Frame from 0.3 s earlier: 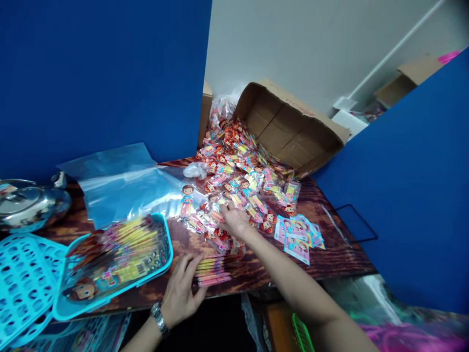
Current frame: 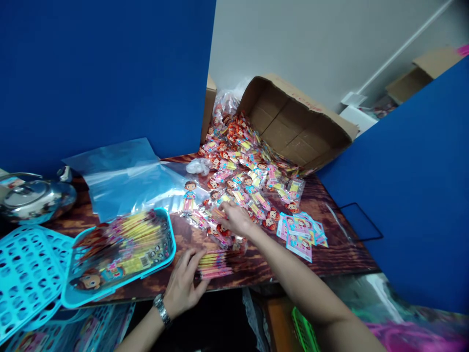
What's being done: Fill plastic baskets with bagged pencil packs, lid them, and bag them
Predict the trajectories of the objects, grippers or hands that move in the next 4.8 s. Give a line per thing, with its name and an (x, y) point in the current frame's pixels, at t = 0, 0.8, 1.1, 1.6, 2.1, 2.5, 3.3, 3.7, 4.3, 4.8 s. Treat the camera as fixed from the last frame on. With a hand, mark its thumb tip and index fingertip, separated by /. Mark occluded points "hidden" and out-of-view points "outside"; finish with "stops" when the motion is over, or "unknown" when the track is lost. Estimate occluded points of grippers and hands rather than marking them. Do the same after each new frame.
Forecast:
stack of bagged pencil packs: (213, 264) (211, 267) (210, 266) (208, 261) (208, 263) (209, 259) (78, 253) (85, 253) (106, 253) (127, 248)
bagged pencil pack with cartoon doll card: (218, 217) (207, 242) (208, 251) hidden hidden hidden hidden hidden hidden hidden
left hand: (205, 275)/(206, 250) (201, 273)/(202, 257) (204, 273)/(203, 252) (203, 271)/(201, 243) (208, 275)/(188, 239) (206, 276)/(195, 243) (69, 278)/(47, 237) (86, 269)/(68, 237) (99, 275)/(98, 240) (140, 272)/(124, 224)
right hand: (220, 220)/(221, 210) (214, 254)/(200, 228) (213, 257)/(204, 246) (223, 276)/(209, 241) (219, 281)/(206, 243) (223, 275)/(207, 244) (112, 243)/(85, 238) (107, 247)/(86, 243) (130, 269)/(108, 238) (139, 258)/(125, 240)

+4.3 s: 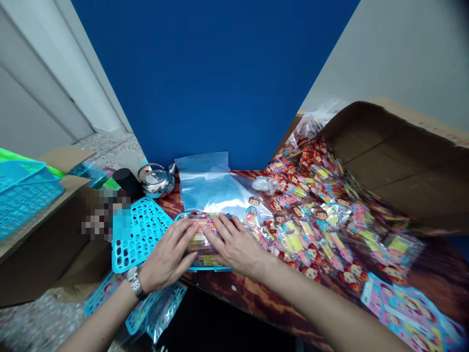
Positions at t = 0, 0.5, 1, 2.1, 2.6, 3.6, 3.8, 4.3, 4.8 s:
stack of bagged pencil packs: (200, 238) (210, 239) (209, 236) (206, 234) (208, 236) (207, 237) (208, 237) (211, 237) (207, 235)
left hand: (193, 253)/(201, 226) (217, 265)/(216, 220) (215, 264)/(216, 225) (216, 266)/(227, 253) (214, 262)/(227, 248) (219, 264)/(217, 225) (220, 268)/(220, 228) (217, 263)/(228, 239) (219, 269)/(227, 237)
right hand: (211, 258)/(203, 226) (214, 251)/(207, 231) (213, 229)/(213, 215) (206, 238)/(205, 223) (223, 257)/(212, 220) (226, 261)/(209, 224) (224, 260)/(209, 225) (225, 233)/(212, 224) (204, 206)/(199, 210)

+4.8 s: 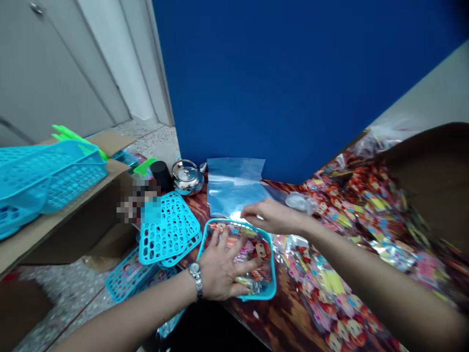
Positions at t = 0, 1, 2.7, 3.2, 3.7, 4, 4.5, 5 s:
blue perforated basket lid: (166, 227) (195, 218) (236, 267) (237, 274) (239, 268) stops
stack of bagged pencil packs: (238, 250) (257, 254) hidden hidden hidden hidden hidden hidden
left hand: (249, 293)/(262, 260) (259, 283)/(268, 258) unknown
right hand: (241, 218)/(234, 222) (257, 184)/(247, 164) (270, 263)/(271, 239) (249, 286)/(237, 261) (246, 288)/(238, 252) (245, 295)/(237, 251) (243, 297)/(235, 249) (242, 306)/(232, 251)

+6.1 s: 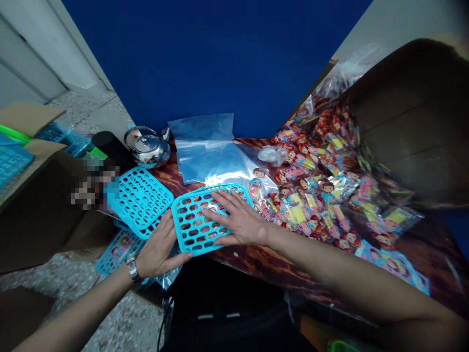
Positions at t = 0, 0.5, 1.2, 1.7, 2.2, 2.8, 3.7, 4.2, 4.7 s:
blue plastic basket: (213, 221) (213, 221) (213, 221) (213, 221) (213, 221) (213, 221) (224, 226) (220, 225) (235, 248)
blue perforated basket lid: (211, 220) (211, 220) (212, 219) (212, 221) (213, 219) (221, 222) (237, 228) (233, 226) (246, 246)
left hand: (189, 252)/(193, 221) (188, 250)/(193, 221) (186, 248)/(168, 215) (190, 253)/(183, 227) (216, 255)/(220, 215) (220, 259)/(229, 223) (229, 266)/(256, 261) (229, 268)/(256, 261) (239, 275)/(263, 271)

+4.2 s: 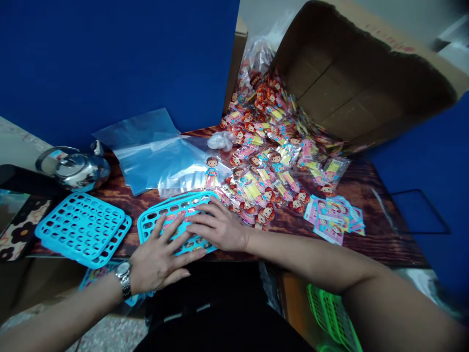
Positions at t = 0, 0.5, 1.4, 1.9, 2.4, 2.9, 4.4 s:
blue plastic basket: (181, 226) (198, 243) (199, 230) (200, 228) (200, 231) (200, 231) (210, 238)
blue perforated basket lid: (181, 226) (195, 241) (196, 218) (195, 216) (195, 217) (196, 217) (209, 224)
left hand: (186, 266)/(205, 252) (195, 269)/(213, 258) unknown
right hand: (199, 235)/(188, 230) (218, 229)/(216, 203) (224, 213)/(218, 206) (210, 213)/(206, 210) (209, 211)/(207, 212) (210, 209)/(204, 207) (207, 205)/(206, 207)

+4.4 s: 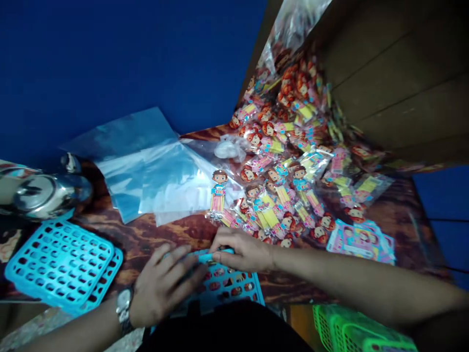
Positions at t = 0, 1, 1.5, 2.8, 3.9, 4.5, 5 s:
blue plastic basket: (216, 285) (207, 317) (205, 314) (201, 297) (202, 296) (202, 271) (195, 259)
blue perforated basket lid: (218, 289) (207, 315) (205, 312) (201, 297) (202, 297) (202, 275) (196, 265)
left hand: (186, 279)/(205, 269) (198, 348)/(221, 322) (193, 348)/(216, 324) (201, 350)/(219, 313) (204, 339)/(212, 289) (177, 305)/(192, 276) (160, 294)/(182, 267)
right hand: (214, 257)/(212, 257) outside/(213, 330) (226, 345)/(208, 333) (221, 335)/(202, 343) (228, 313)/(213, 306) (241, 279)/(227, 270) (218, 253)/(209, 245)

